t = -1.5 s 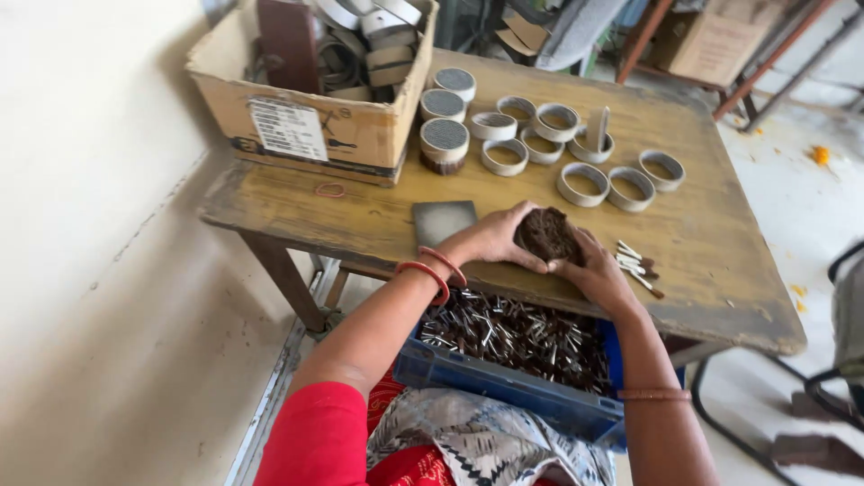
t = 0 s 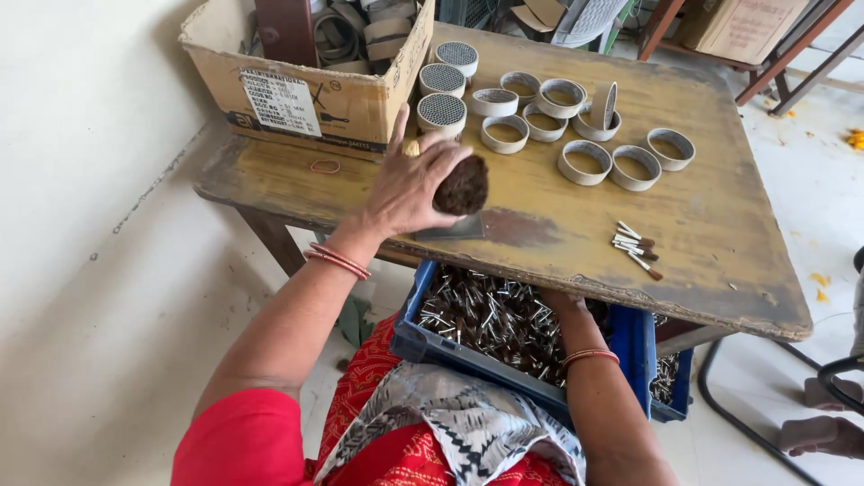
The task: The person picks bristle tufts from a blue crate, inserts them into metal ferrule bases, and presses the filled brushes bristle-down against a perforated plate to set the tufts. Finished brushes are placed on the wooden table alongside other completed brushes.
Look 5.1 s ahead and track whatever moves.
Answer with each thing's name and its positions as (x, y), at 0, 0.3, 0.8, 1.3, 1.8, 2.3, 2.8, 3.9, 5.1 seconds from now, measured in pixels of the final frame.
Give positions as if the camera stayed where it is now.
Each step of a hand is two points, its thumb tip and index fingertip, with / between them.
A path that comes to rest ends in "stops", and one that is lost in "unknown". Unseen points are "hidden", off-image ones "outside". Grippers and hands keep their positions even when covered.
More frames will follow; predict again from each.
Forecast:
ring packed with brown bristle tufts: (460, 185) (443, 181) (478, 168) (461, 183) (463, 209) (466, 155) (470, 202) (474, 201) (456, 133)
left hand: (471, 218)/(472, 142) (458, 208)/(430, 152) (489, 217)/(479, 134) (479, 209)/(459, 154) (475, 245)/(465, 174) (492, 219)/(474, 144) (480, 237)/(467, 171) (484, 234)/(471, 163) (485, 184)/(448, 99)
right hand: (534, 260)/(539, 244) (538, 255)/(541, 244) (531, 257)/(536, 240) (540, 265)/(546, 252) (543, 264)/(552, 252) stops

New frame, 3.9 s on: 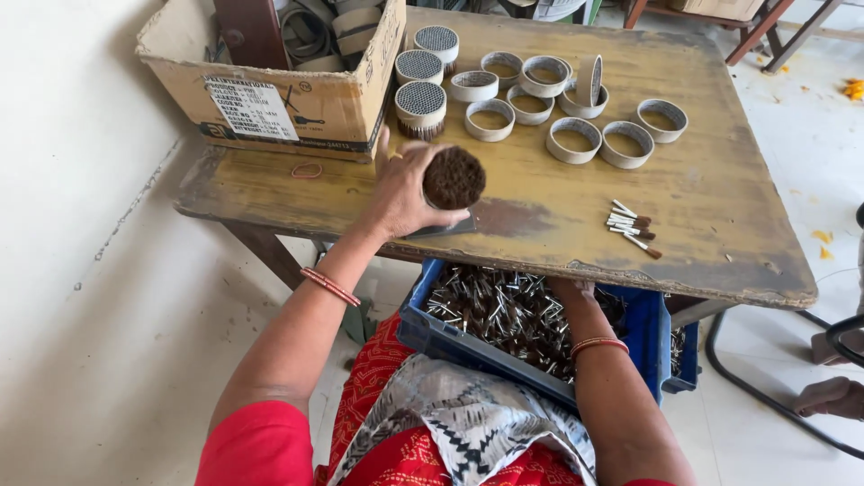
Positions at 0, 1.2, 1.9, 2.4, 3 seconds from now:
ring packed with brown bristle tufts: (454, 181) (423, 110) (432, 171) (430, 153) (428, 168)
left hand: (467, 216)/(447, 141) (459, 163)/(411, 73) (449, 203)/(403, 124) (460, 186)/(440, 139) (445, 200)/(405, 125)

